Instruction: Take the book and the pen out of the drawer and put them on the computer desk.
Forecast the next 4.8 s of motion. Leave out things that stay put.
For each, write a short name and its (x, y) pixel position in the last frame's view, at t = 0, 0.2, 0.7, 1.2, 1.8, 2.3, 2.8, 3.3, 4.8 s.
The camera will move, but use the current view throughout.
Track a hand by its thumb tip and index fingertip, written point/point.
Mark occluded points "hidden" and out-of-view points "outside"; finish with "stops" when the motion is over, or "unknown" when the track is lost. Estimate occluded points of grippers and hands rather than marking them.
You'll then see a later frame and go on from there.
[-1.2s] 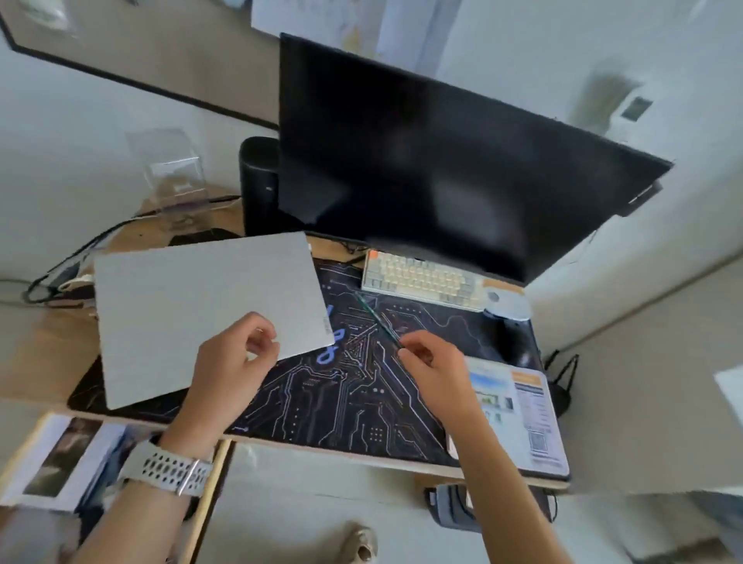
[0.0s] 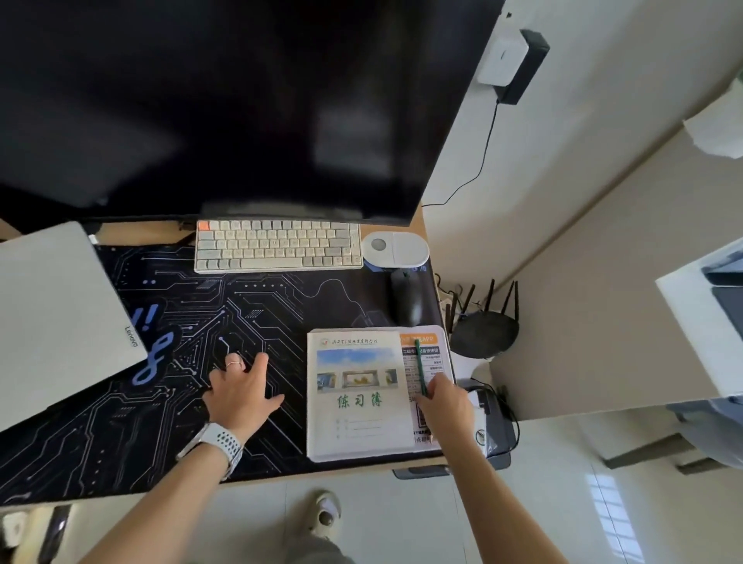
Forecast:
dark green pen: (420, 370) (420, 386) (398, 406) hidden hidden hidden hidden hidden hidden
wooden drawer with white front: (29, 537) (29, 537) (29, 537) (29, 537) (29, 529) (31, 539) (34, 537) (44, 495) (74, 485)
left hand: (283, 396)/(261, 366) (282, 391)/(261, 366) (117, 418)/(87, 407) outside outside outside outside outside outside
right hand: (421, 392)/(430, 395) (422, 378)/(436, 385) (226, 376)/(243, 337) outside outside outside outside outside outside

